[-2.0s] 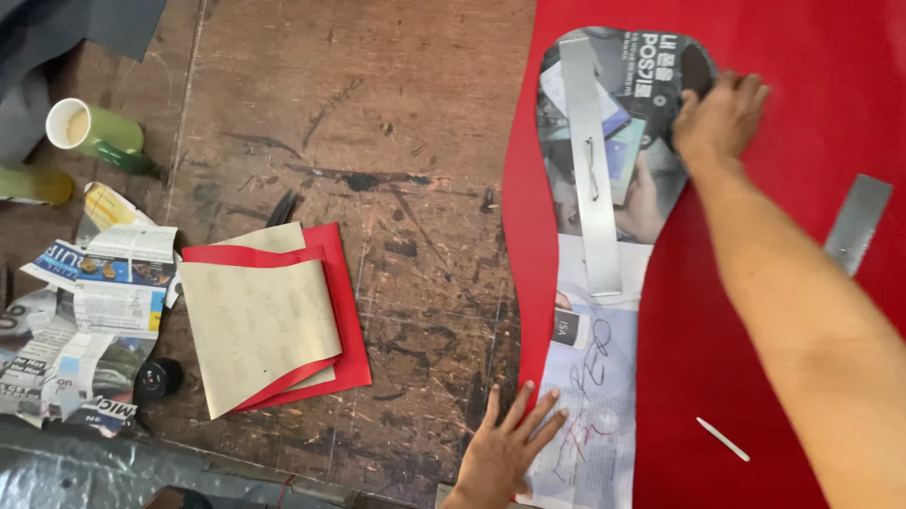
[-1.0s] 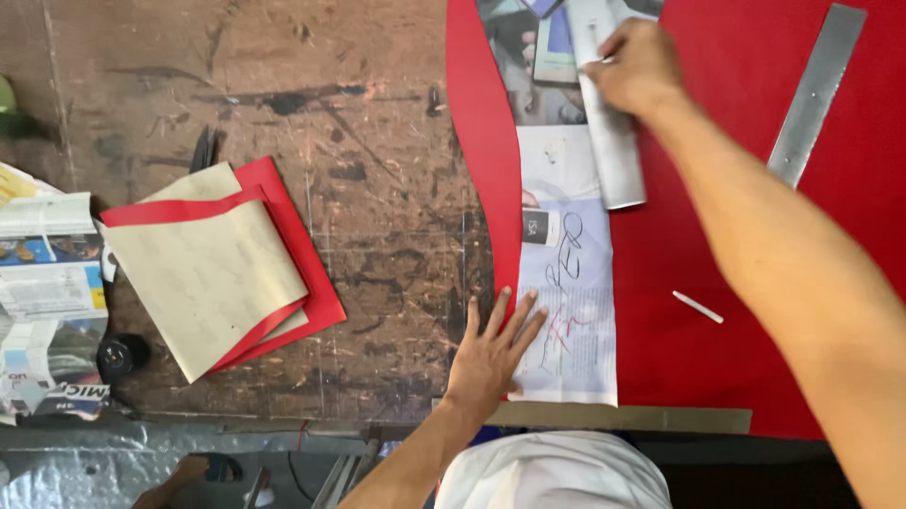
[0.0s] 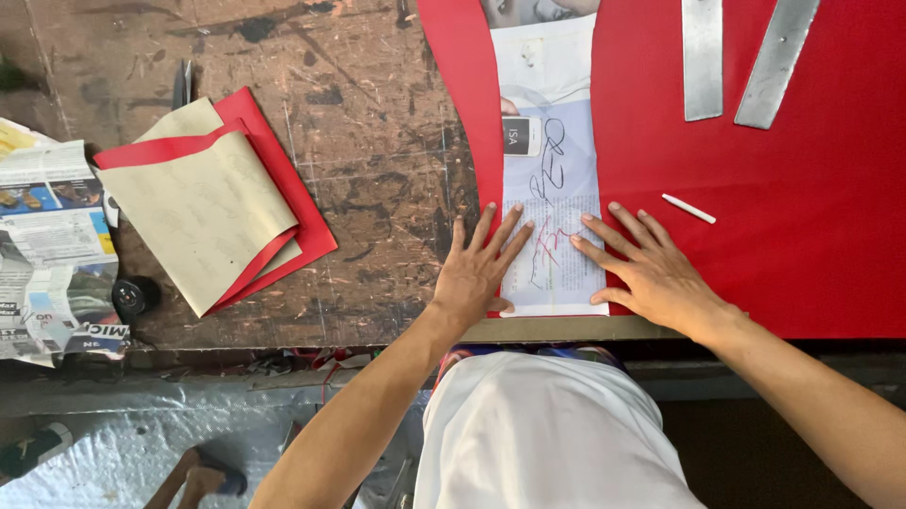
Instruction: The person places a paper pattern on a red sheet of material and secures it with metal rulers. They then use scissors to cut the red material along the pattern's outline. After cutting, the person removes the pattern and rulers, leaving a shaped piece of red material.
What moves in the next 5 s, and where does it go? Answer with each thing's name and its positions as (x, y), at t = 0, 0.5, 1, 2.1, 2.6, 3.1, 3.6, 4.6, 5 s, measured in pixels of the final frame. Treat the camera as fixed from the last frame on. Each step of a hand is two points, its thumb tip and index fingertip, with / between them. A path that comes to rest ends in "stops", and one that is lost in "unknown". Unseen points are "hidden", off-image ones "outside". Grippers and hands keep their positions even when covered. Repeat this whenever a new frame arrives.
newspaper pattern: (545, 64) (548, 71) (548, 70) (548, 51) (543, 35) stops
short flat metal ruler: (783, 42) (783, 42) (783, 42) (783, 42) (783, 42) outside (696, 155) (559, 193) (565, 182)
left hand: (506, 317)/(531, 224) (503, 324)/(530, 230) (504, 328)/(530, 232) (539, 300)/(532, 219) (541, 298)/(542, 210) (539, 293)/(540, 207) stops
right hand: (591, 303)/(570, 237) (589, 311)/(572, 246) (591, 313)/(570, 245) (593, 309)/(570, 237) (749, 27)/outside (775, 17)/(820, 14) (709, 182)/(700, 178) (583, 218)/(584, 207) (569, 263)/(582, 248)

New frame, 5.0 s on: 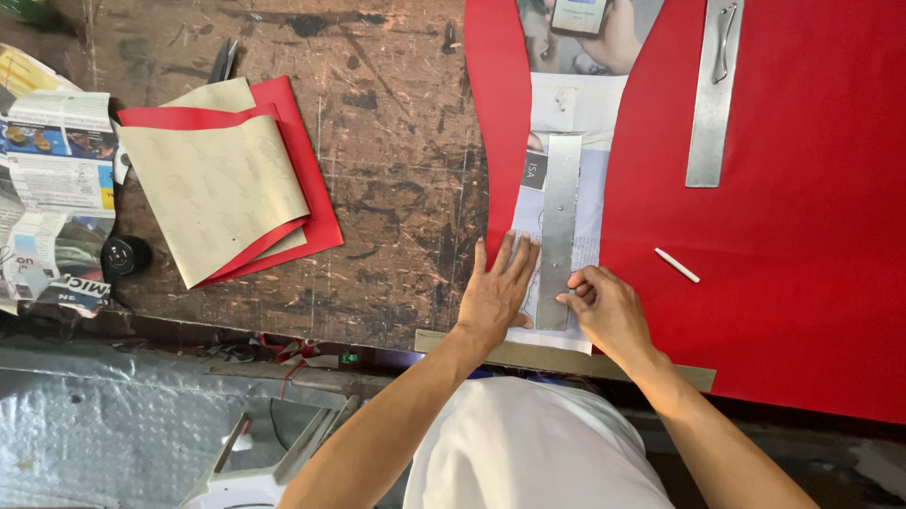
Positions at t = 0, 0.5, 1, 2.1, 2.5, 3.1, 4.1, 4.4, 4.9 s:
newspaper pattern: (575, 96) (579, 91) (582, 77) stops
long metal ruler with handle: (719, 52) (719, 52) (719, 52) (719, 52) (724, 31) (596, 1) outside stops
left hand: (526, 327)/(534, 243) (499, 334)/(536, 243) (551, 302)/(543, 233) (600, 89)/(608, 53) (589, 9)/outside outside outside outside outside
right hand: (559, 298)/(573, 286) (584, 338)/(583, 278) (592, 316)/(594, 261) (645, 42)/outside outside outside outside outside outside

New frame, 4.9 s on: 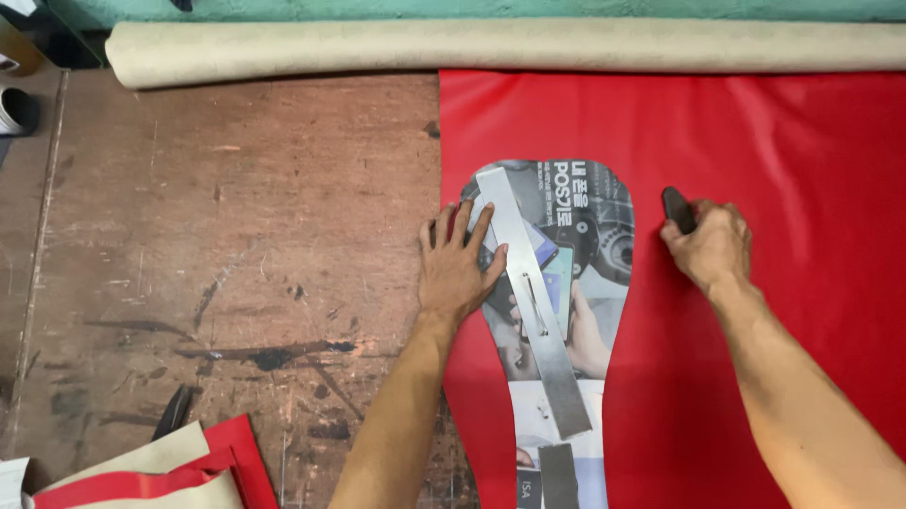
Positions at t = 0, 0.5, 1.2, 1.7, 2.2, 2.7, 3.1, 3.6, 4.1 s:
small dark weight: (679, 212) (551, 217) (574, 214) (592, 200) (602, 197) (635, 270) stops
left hand: (505, 248)/(489, 205) (502, 243)/(485, 199) (506, 243)/(488, 199) (505, 244)/(489, 199) (503, 247)/(486, 202) (496, 315)/(481, 273) outside outside outside
right hand: (666, 225)/(691, 207) (547, 229)/(567, 195) (577, 226)/(590, 203) (619, 200)/(622, 193) (613, 228)/(633, 187) outside outside outside outside

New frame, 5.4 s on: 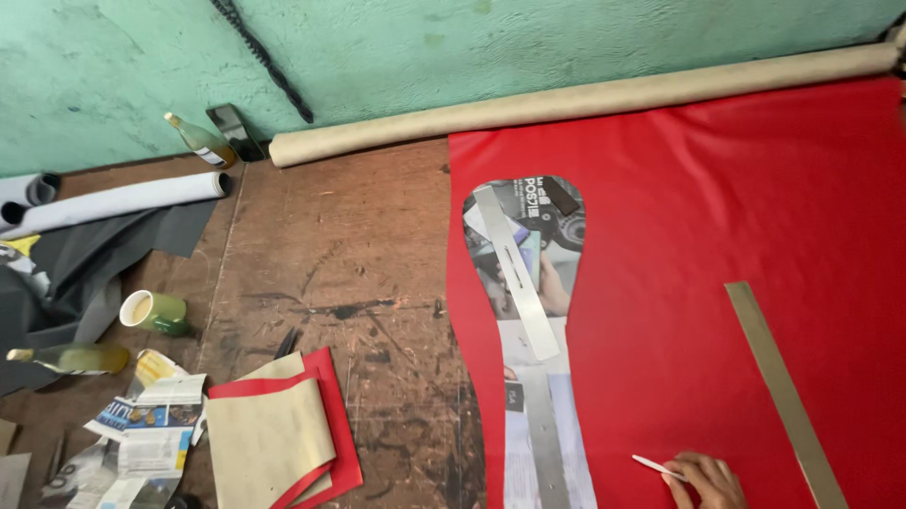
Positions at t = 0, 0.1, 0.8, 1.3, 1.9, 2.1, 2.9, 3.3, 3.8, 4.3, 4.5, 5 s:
white marking pencil: (658, 468) (665, 439) (493, 174) (480, 176) (474, 173) (475, 173) (471, 175) (500, 169) (610, 216) (606, 176) (601, 173) (591, 165)
left hand: (497, 476)/(487, 450) (494, 458)/(484, 432) (473, 204)/(463, 184) (470, 199)/(461, 181) (471, 200)/(460, 181) (471, 201)/(460, 181) (469, 200)/(458, 181) (472, 209)/(462, 186) (460, 198)/(449, 175) (541, 182)/(538, 160) (568, 186)/(567, 164) (569, 183)/(566, 160)
right hand: (666, 467)/(670, 455) (670, 440)/(672, 430) (480, 169)/(479, 163) (472, 168)/(467, 165) (465, 165)/(463, 163) (468, 164)/(464, 161) (461, 164)/(458, 160) (490, 163)/(488, 159) (598, 206)/(597, 203) (596, 170)/(594, 165) (591, 164)/(589, 158) (584, 158)/(583, 152)

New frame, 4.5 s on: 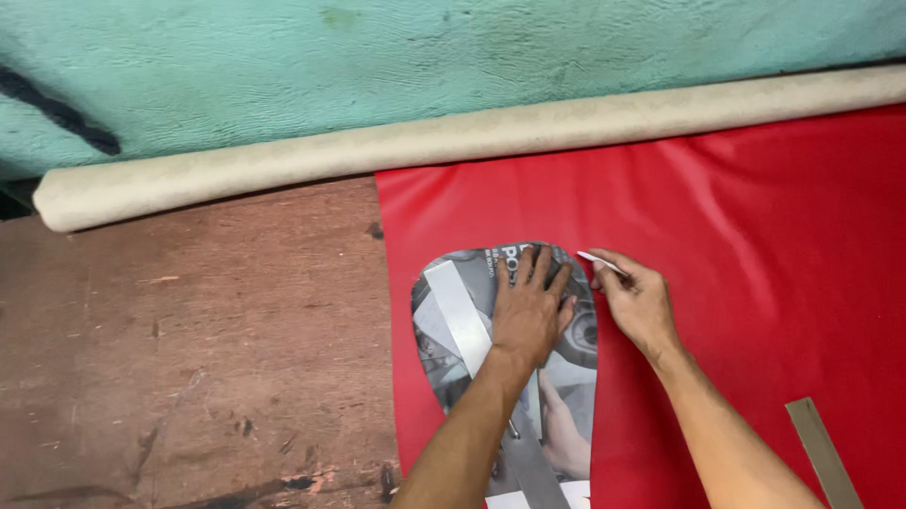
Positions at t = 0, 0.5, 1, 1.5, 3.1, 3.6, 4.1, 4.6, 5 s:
white marking pencil: (602, 263) (592, 253) (586, 256) (665, 273) hidden hidden hidden hidden hidden
left hand: (572, 300)/(564, 264) (573, 297)/(564, 259) (573, 297)/(563, 258) (563, 304)/(558, 259) outside outside outside outside outside
right hand: (598, 263)/(591, 250) (591, 259)/(586, 246) (589, 260)/(584, 247) (670, 288)/(667, 264) unknown

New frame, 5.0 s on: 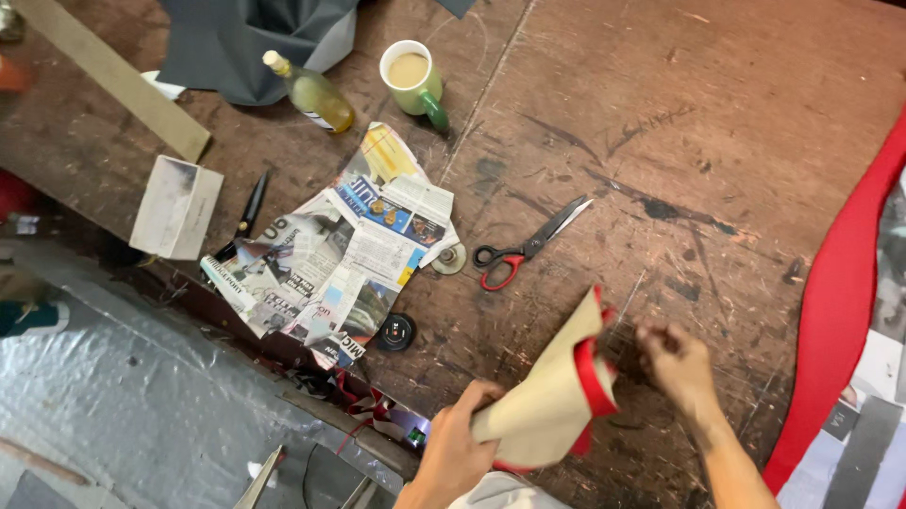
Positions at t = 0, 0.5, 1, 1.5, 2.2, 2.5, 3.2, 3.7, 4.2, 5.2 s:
folded red and beige pieces: (555, 389) (465, 388) (460, 299) (465, 276) stops
red and black handled scissors: (529, 247) (522, 245) (619, 313) outside outside outside outside outside outside outside
left hand: (493, 436)/(496, 398) (390, 379)/(409, 338) (507, 317)/(509, 274) outside outside outside outside outside stops
right hand: (623, 329)/(625, 318) (497, 279)/(514, 256) (642, 374)/(642, 346) outside outside outside outside outside outside outside

